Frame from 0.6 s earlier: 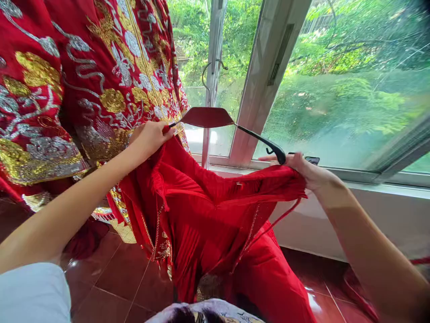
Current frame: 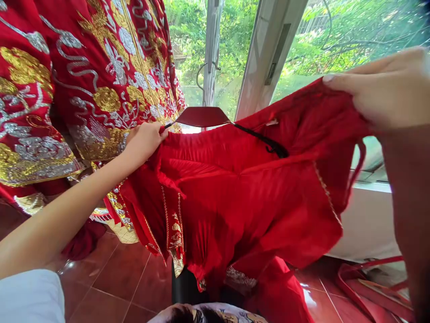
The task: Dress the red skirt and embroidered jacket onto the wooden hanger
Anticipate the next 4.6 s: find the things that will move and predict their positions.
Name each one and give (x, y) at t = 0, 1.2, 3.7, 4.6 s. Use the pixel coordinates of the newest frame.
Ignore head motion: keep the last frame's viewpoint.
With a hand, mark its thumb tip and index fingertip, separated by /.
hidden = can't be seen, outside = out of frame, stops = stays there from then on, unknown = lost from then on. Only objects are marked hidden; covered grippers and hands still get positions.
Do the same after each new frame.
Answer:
red skirt with gold embroidery: (242, 202) (214, 218) (201, 218) (201, 212)
left hand: (168, 130)/(159, 133) (224, 132)/(227, 118) (173, 114)/(164, 131) (142, 154)/(133, 137)
right hand: (314, 93)/(315, 105) (234, 148)/(251, 136) (198, 121)/(206, 126) (198, 119)/(203, 123)

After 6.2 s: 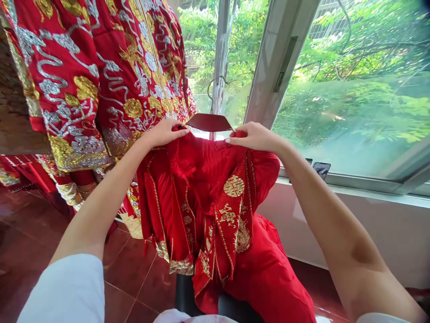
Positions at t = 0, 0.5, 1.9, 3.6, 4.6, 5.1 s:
red skirt with gold embroidery: (208, 211) (208, 203) (216, 199) (210, 203) (214, 203) (214, 207)
left hand: (187, 132)/(185, 129) (174, 119)/(172, 130) (196, 208)/(198, 210) (198, 132)/(196, 145) (193, 174)/(186, 164) (180, 210)/(176, 201)
right hand: (225, 141)/(237, 144) (241, 125)/(260, 137) (236, 167)/(229, 167) (190, 121)/(190, 131) (221, 209)/(215, 217) (241, 214)/(242, 228)

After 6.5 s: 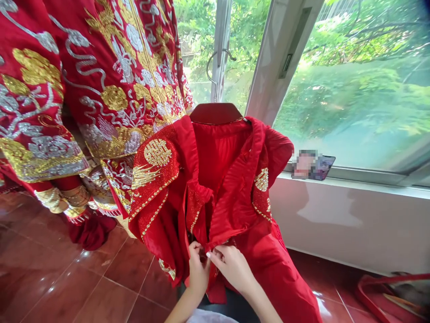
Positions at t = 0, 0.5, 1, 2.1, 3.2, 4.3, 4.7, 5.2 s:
left hand: (208, 253)/(201, 246) (205, 252)/(205, 246) (204, 249)/(202, 238) (204, 240)/(203, 248) (197, 246)/(203, 239) (194, 226)/(199, 224) (198, 230)/(201, 229) (195, 217)/(201, 221)
right hand: (210, 252)/(215, 264) (205, 247)/(207, 248) (207, 241)/(208, 251) (207, 241)/(205, 249) (202, 242)/(203, 246) (200, 226)/(197, 233) (204, 212)/(205, 218) (202, 213)/(200, 224)

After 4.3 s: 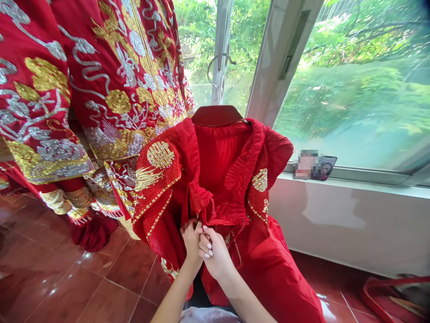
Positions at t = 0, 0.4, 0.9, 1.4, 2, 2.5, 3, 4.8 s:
red skirt with gold embroidery: (215, 206) (215, 207) (215, 206) (215, 206) (214, 211) (216, 214) (221, 208) (234, 211)
left hand: (196, 228)/(201, 225) (199, 231)/(203, 230) (197, 218)/(203, 222) (200, 221)/(204, 221) (205, 222)/(206, 221) (189, 148)/(194, 143) (171, 114)/(170, 123) (172, 131)/(179, 128)
right hand: (203, 227)/(199, 233) (206, 213)/(207, 219) (204, 214)/(202, 225) (201, 211)/(199, 222) (211, 204)/(206, 205) (256, 147)/(243, 134) (289, 107)/(280, 107) (296, 123)/(287, 132)

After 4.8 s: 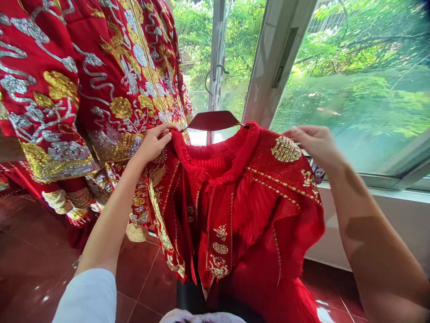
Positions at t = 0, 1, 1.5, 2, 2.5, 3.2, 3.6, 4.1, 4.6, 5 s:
left hand: (171, 136)/(177, 133) (176, 140)/(176, 136) (206, 179)/(211, 175) (208, 223)/(211, 224) (199, 222)/(198, 211) (202, 200)/(202, 201) (204, 201)/(206, 203) (191, 212)/(191, 214) (203, 222)/(208, 200) (203, 201)/(202, 209)
right hand: (284, 129)/(277, 137) (273, 123)/(273, 132) (211, 186)/(212, 184) (211, 201)/(209, 205) (202, 208)/(203, 210) (203, 212)/(204, 216) (202, 211)/(203, 215) (200, 211)/(200, 216) (203, 211)/(201, 213) (216, 201)/(213, 200)

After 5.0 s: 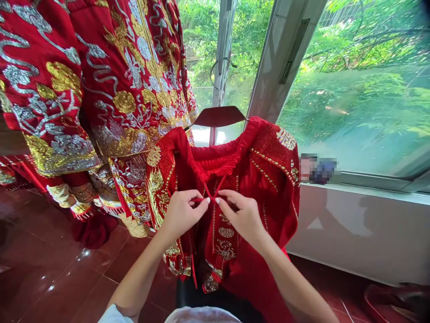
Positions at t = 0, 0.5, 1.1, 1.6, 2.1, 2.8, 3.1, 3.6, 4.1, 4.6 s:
left hand: (206, 197)/(204, 205) (145, 158)/(144, 164) (202, 162)/(200, 160) (201, 146)/(194, 141) (187, 154)/(186, 157) (210, 146)/(211, 148) (207, 150)/(209, 150) (193, 151)/(193, 155) (202, 144)/(195, 144) (203, 147)/(194, 149)
right hand: (219, 198)/(215, 197) (258, 160)/(253, 162) (218, 158)/(220, 162) (231, 144)/(235, 145) (237, 156)/(234, 152) (216, 143)/(211, 151) (213, 144)/(210, 153) (228, 149)/(230, 153) (224, 139)/(230, 142) (229, 145)/(232, 144)

